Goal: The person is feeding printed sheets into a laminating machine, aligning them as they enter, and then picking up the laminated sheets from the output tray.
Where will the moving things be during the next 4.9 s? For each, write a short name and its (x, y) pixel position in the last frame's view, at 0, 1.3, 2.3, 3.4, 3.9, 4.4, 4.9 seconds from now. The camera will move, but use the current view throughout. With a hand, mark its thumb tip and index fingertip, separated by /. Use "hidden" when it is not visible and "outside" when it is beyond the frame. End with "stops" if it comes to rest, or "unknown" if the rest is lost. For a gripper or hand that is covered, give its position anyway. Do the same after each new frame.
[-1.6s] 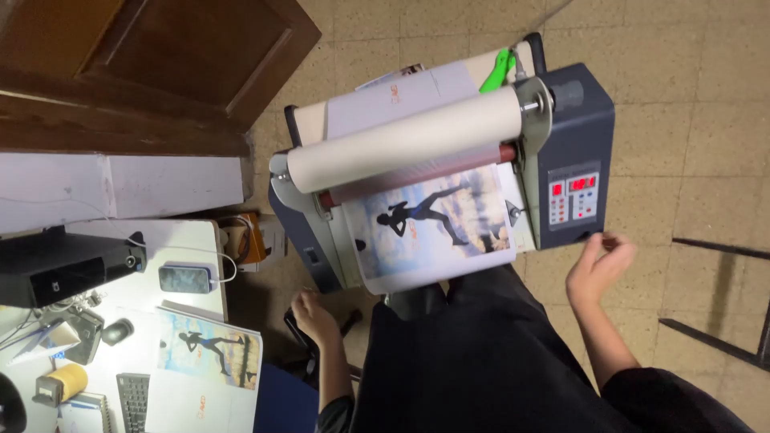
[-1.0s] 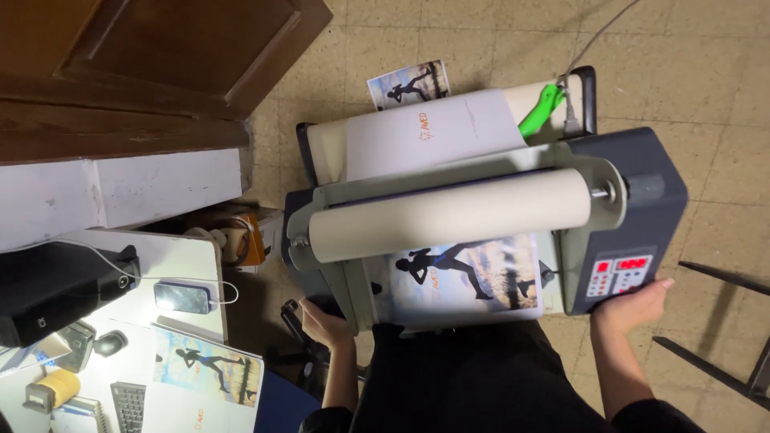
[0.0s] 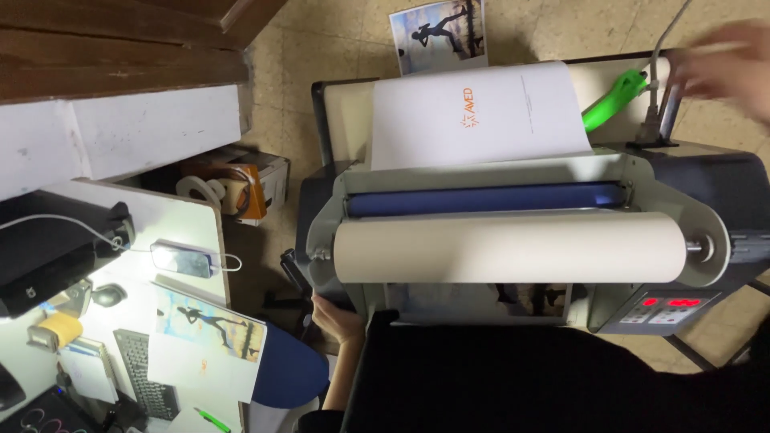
printed AVED sheet with runner photo: (475, 302) (475, 302) (475, 302) (473, 272) (465, 269) (465, 285) (469, 266)
laminated AVED sheet: (475, 114) (473, 107) (475, 161) hidden hidden hidden hidden
left hand: (313, 300)/(324, 277) (312, 305)/(328, 286) (303, 313)/(329, 301) (413, 360)/(405, 345) (405, 350)/(400, 345) (405, 371)/(403, 365) (405, 367)/(403, 361)
right hand: (676, 61)/(681, 47) (614, 56)/(620, 27) (562, 418)/(547, 400) (540, 350)/(540, 348) (536, 350)/(534, 352) (539, 367)/(541, 368) (539, 340)/(538, 342)

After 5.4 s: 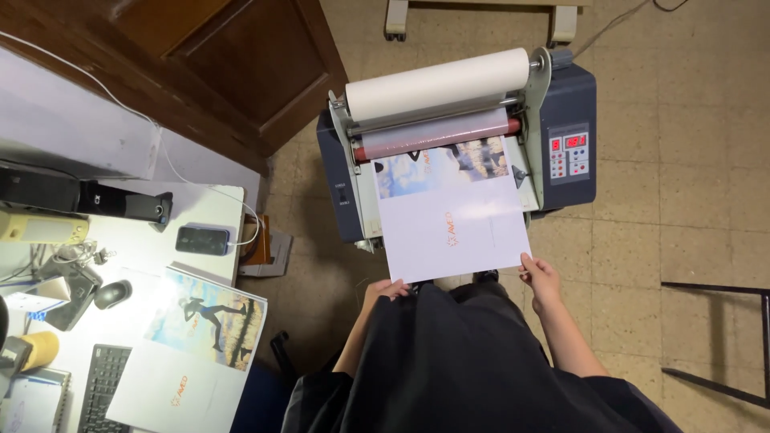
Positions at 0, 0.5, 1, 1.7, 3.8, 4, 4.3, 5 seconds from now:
printed AVED sheet with runner photo: (450, 207) (451, 204) (452, 205) (452, 200) (467, 193) stops
printed AVED sheet with runner photo: (190, 356) (190, 356) (190, 356) (190, 356) (180, 363) (174, 363) (177, 362) (159, 386)
left hand: (403, 280)/(407, 288) (404, 277)/(406, 286) (402, 275)/(406, 281) (402, 271)/(405, 278) (248, 318)/(244, 328) (244, 317)/(241, 327) (250, 315)/(241, 327) (140, 411)/(136, 423)

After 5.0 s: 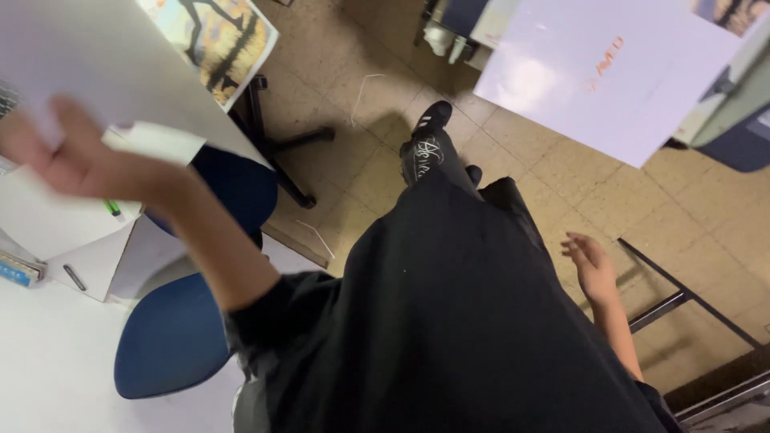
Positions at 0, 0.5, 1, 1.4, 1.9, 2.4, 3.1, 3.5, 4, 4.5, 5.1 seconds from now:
printed AVED sheet with runner photo: (102, 72) outside outside outside (768, 373) outside outside outside outside outside outside
left hand: (70, 107)/(64, 125) (658, 354)/(618, 366) outside (592, 338)/(618, 348) (602, 270)/(599, 218) (566, 141)/(555, 175) (508, 70)/(496, 81) (538, 83)/(514, 80) (547, 88)/(527, 93) (544, 98)/(512, 85) (565, 108)/(517, 90)
right hand: (572, 243)/(567, 237) (612, 334)/(672, 300) (676, 379)/(702, 356) outside outside/(769, 365) outside/(744, 270) (722, 179)/(694, 175) (720, 187)/(748, 158) (740, 187)/outside (722, 188)/(744, 159) (683, 196)/(698, 174)

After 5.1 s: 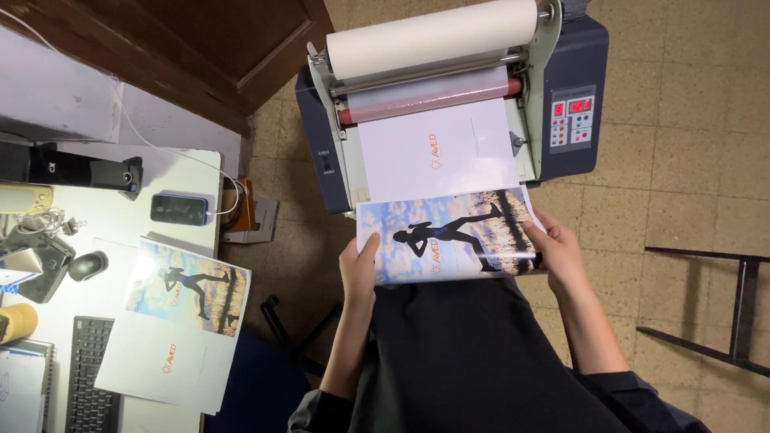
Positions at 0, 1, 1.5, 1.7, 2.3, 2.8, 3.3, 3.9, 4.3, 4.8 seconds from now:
printed AVED sheet with runner photo: (446, 238) (451, 233) (449, 234) (451, 232) (447, 233) (446, 235) (442, 233) (442, 231) (442, 230) (442, 222)
left hand: (383, 229)/(369, 231) (387, 226)/(379, 225) (370, 224)/(369, 229) (366, 226)/(365, 229) (368, 223)/(368, 231) (379, 225)/(364, 231) (377, 216)/(358, 224) (381, 219)/(365, 221) (384, 216)/(370, 217) (386, 201)/(371, 210)
right hand: (521, 223)/(526, 203) (527, 216)/(530, 199) (527, 218)/(529, 199) (529, 216)/(535, 199) (532, 235)/(537, 220) (523, 231)/(523, 215) (521, 228)/(520, 213) (523, 226)/(523, 210) (521, 224)/(522, 209) (523, 216)/(525, 203)

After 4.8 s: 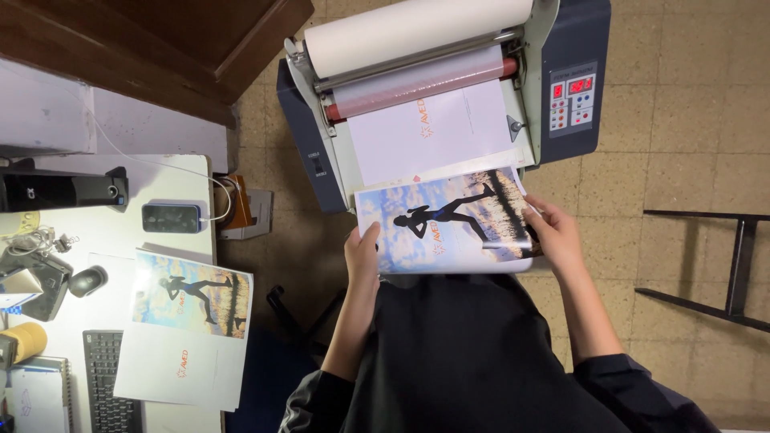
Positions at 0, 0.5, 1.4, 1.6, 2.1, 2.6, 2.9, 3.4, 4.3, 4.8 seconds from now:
printed AVED sheet with runner photo: (444, 225) (449, 183) (450, 175) (453, 170) (453, 168) (450, 172) stops
left hand: (386, 213)/(370, 218) (371, 194)/(380, 206) (379, 184)/(367, 191) (407, 180)/(378, 166) (441, 179)/(414, 160) (441, 185)/(413, 166) (442, 186)/(410, 169) stops
right hand: (527, 211)/(528, 196) (540, 172)/(537, 148) (512, 163)/(514, 135) (511, 161)/(514, 133) (514, 161)/(517, 131) (513, 166)/(517, 136) stops

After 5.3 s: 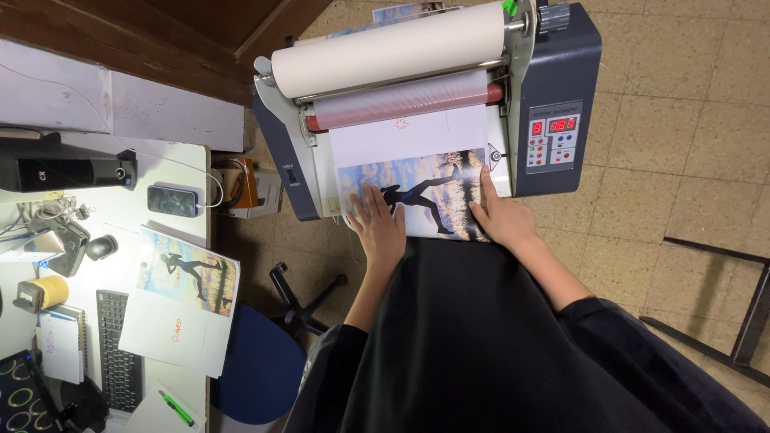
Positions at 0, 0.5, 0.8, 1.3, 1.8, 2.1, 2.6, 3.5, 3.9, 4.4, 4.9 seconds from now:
printed AVED sheet with runner photo: (414, 198) (414, 199) (414, 199) (408, 192) (405, 188) (416, 188) (399, 188) (413, 183) (405, 180) (405, 172) (404, 169)
left hand: (402, 205)/(374, 187) (402, 205)/(374, 187) (402, 205)/(374, 187) (401, 203)/(374, 185) (398, 207)/(371, 184) (390, 215)/(372, 193) (385, 214)/(365, 185) (380, 219)/(368, 194) (389, 219)/(367, 179) (398, 199)/(367, 163) (391, 181)/(361, 148)
right hand: (468, 206)/(483, 171) (469, 206)/(483, 171) (469, 206)/(483, 171) (467, 170)/(484, 140) (382, 119)/(424, 90) (312, 139)/(345, 110) (404, 107)/(432, 109) (308, 147)/(322, 119) (428, 195)/(430, 168) (425, 176)/(442, 145) (426, 166)/(441, 136)

